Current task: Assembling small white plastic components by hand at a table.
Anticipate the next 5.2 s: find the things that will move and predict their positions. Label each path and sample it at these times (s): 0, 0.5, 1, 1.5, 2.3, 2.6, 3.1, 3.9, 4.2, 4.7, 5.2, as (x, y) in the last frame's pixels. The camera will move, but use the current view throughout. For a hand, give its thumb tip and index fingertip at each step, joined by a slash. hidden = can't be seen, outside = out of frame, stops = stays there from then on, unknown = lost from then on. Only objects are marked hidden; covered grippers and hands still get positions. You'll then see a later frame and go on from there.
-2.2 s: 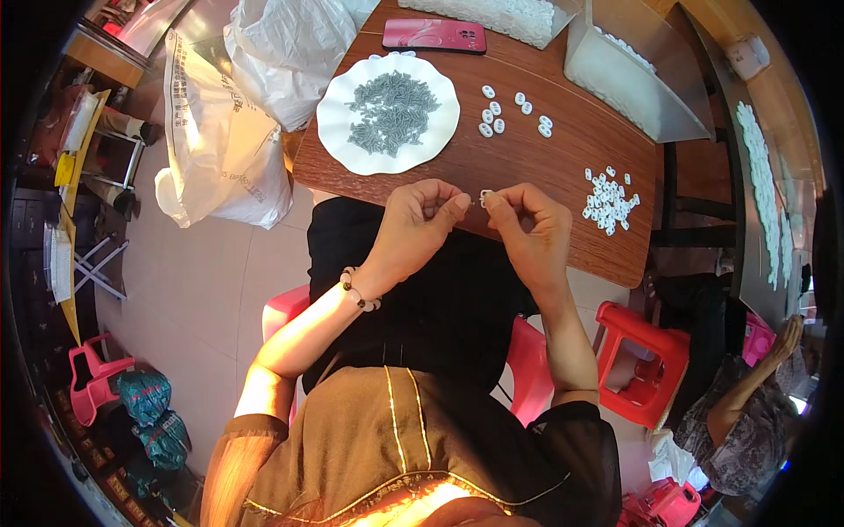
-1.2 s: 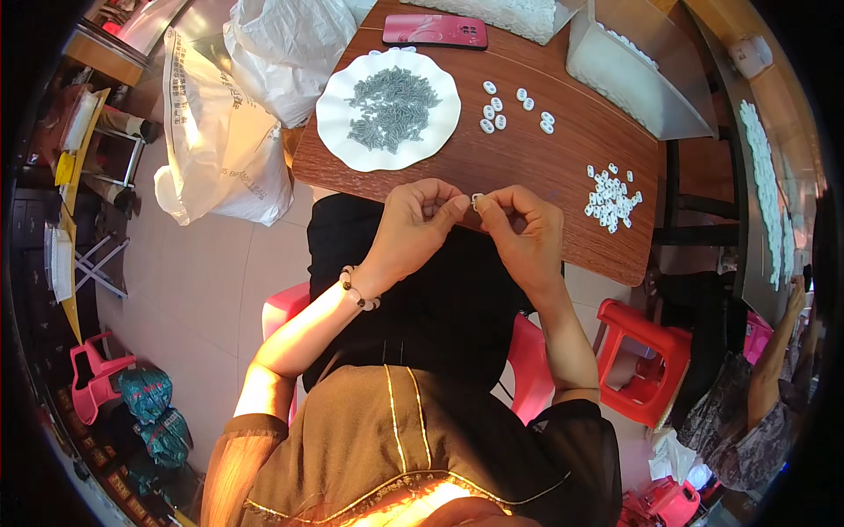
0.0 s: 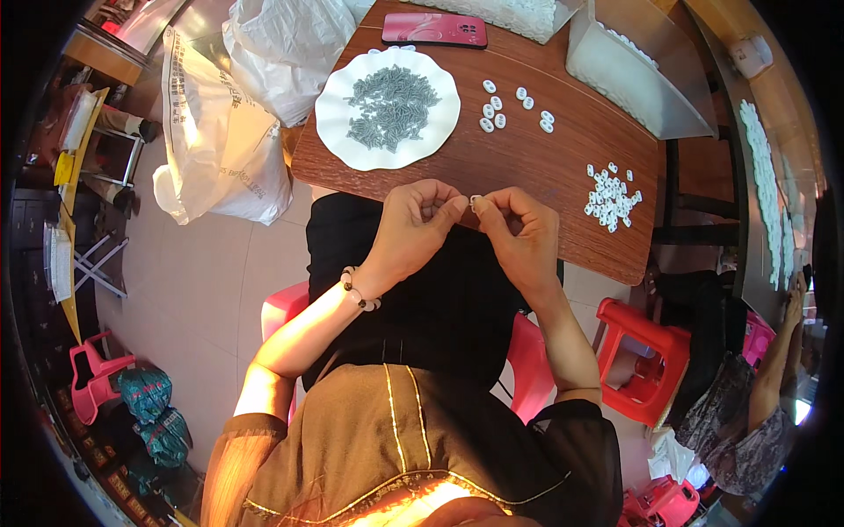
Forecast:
small white plastic piece: (476, 203) (476, 202) (475, 205) (475, 203) (473, 204) (474, 203) (484, 194) (528, 182) stops
left hand: (463, 202)/(464, 208) (467, 205)/(467, 211) (463, 203)/(462, 209) (463, 204)/(464, 210) (462, 205)/(465, 210) (463, 202)/(465, 208) (467, 191)/(469, 198) (485, 207)/(485, 199) (484, 201)/(482, 198) (483, 201)/(486, 189) (475, 218)/(480, 228)
right hand: (480, 201)/(483, 209) (480, 203)/(486, 210) (479, 205)/(483, 212) (477, 204)/(481, 210) (477, 204)/(481, 211) (478, 202)/(480, 209) (489, 194)/(487, 202) (534, 183)/(539, 189) (529, 186)/(536, 194) (502, 213)/(504, 201) (491, 233)/(496, 228)

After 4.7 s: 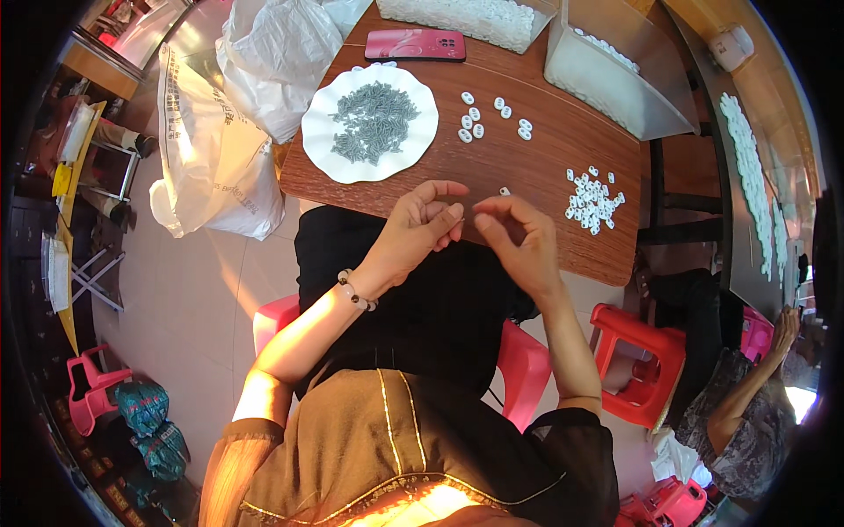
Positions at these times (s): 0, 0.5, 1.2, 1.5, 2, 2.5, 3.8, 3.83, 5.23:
small white plastic piece: (505, 192) (505, 192) (505, 192) (496, 203) (478, 223) (468, 234) (461, 230) (461, 228) hidden
left hand: (462, 209)/(466, 198) (454, 225)/(460, 236) (446, 238)/(449, 244) (441, 233)/(445, 240) (450, 225)/(456, 233) (458, 231)/(459, 237) (454, 232)/(455, 237) (454, 232)/(455, 237) (424, 184)/(425, 179)
right hand: (482, 220)/(483, 208) (471, 239)/(474, 235) (503, 200)/(511, 187) (500, 194)/(510, 195) (485, 223)/(486, 224) (473, 233)/(475, 237) (467, 233)/(470, 237) (467, 233)/(469, 237) (490, 195)/(498, 201)

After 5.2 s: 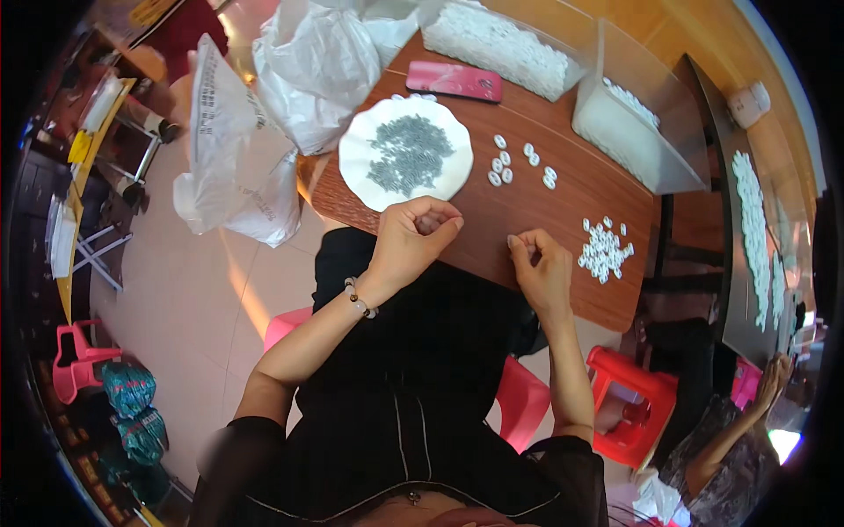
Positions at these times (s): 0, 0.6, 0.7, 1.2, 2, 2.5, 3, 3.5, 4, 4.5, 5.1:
left hand: (457, 224)/(458, 218) (426, 166)/(426, 162) (429, 167)/(427, 163) (430, 160)/(425, 158) (423, 155)/(420, 156) (431, 170)/(430, 167) (427, 167)/(428, 164) (426, 164)/(425, 171) (424, 167)/(427, 160) (421, 165)/(427, 154) (421, 171)/(428, 152)
right hand: (515, 240)/(521, 246) (518, 236)/(525, 243) (518, 236)/(525, 243) (518, 236)/(525, 244) (518, 224)/(523, 224) (442, 160)/(451, 166) (439, 159)/(442, 168) (434, 158)/(441, 157) (440, 156)/(438, 157) stops

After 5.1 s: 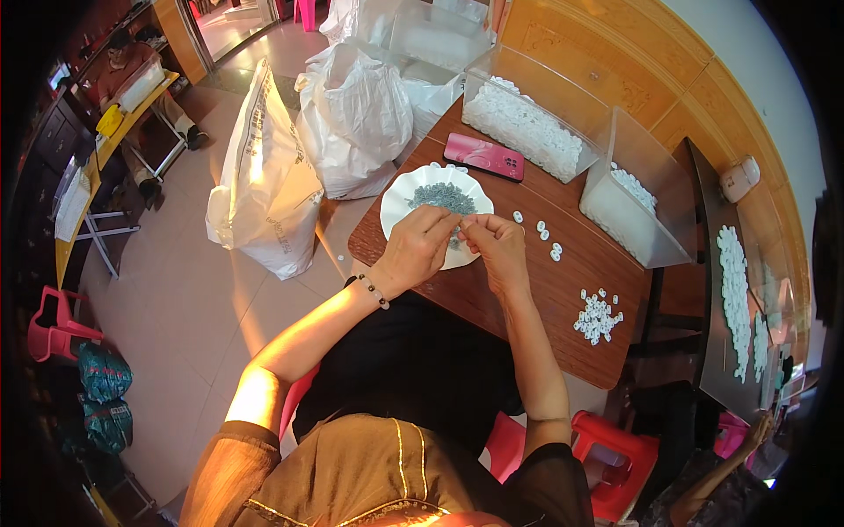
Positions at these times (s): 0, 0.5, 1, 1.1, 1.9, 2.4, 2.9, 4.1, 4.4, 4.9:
left hand: (449, 232)/(458, 217) (450, 234)/(460, 218) (453, 234)/(460, 222) (453, 234)/(461, 222) (456, 229)/(459, 225) (457, 220)/(459, 225) (451, 214)/(451, 211) (464, 332)/(466, 335) (468, 330)/(468, 334) (480, 310)/(482, 314)
right hand: (465, 222)/(460, 223) (467, 225)/(460, 223) (467, 231)/(461, 228) (467, 232)/(461, 229) (466, 228)/(467, 226) (469, 223)/(473, 219) (510, 227)/(511, 227) (516, 294)/(523, 287) (515, 290)/(523, 288) (514, 298)/(517, 301)

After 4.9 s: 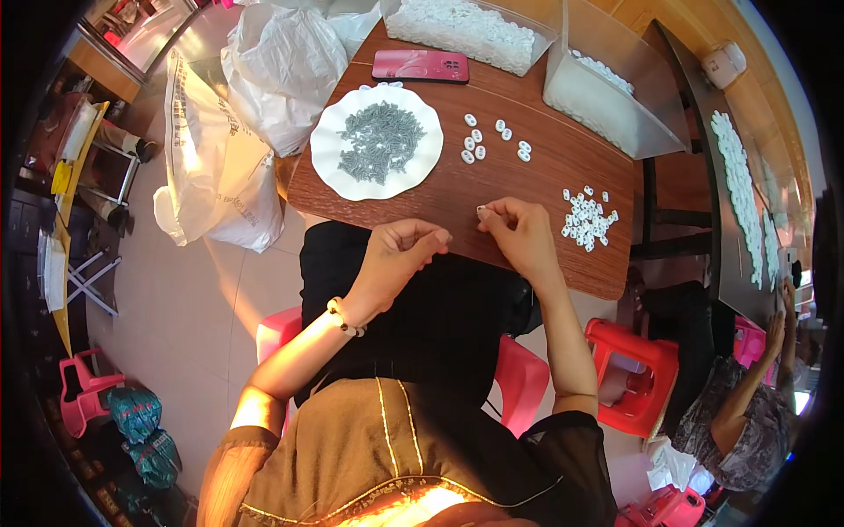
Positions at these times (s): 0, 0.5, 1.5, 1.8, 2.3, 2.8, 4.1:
small white plastic piece: (481, 209) (479, 225) (472, 227) (471, 228) (473, 224) (474, 224) (482, 237)
left hand: (443, 236)/(448, 239) (458, 228)/(463, 228) (461, 231)/(465, 230) (460, 231)/(464, 232) (451, 222)/(461, 231) (452, 225)/(463, 228) (461, 236)/(463, 238)
right hand: (484, 213)/(489, 215) (484, 226)/(482, 231) (476, 231)/(479, 235) (474, 232)/(474, 236) (479, 227)/(475, 233) (480, 228)/(475, 233) (486, 238)/(483, 245)

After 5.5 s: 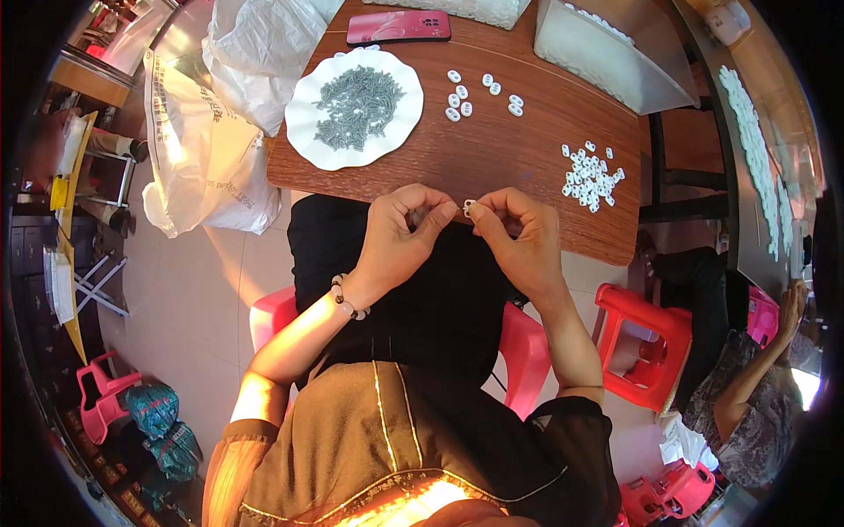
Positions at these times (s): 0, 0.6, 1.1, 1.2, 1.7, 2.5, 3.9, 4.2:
left hand: (455, 208)/(453, 213) (451, 217)/(448, 214) (453, 216)/(450, 220) (453, 213)/(452, 217) (449, 208)/(450, 214) (414, 190)/(418, 201) (336, 192)/(345, 203) (332, 195)/(341, 205)
right hand: (475, 208)/(477, 214) (468, 213)/(471, 216) (468, 215)/(471, 220) (468, 214)/(470, 219) (480, 205)/(481, 210) (509, 118)/(511, 115) (510, 17)/(502, 13) outside

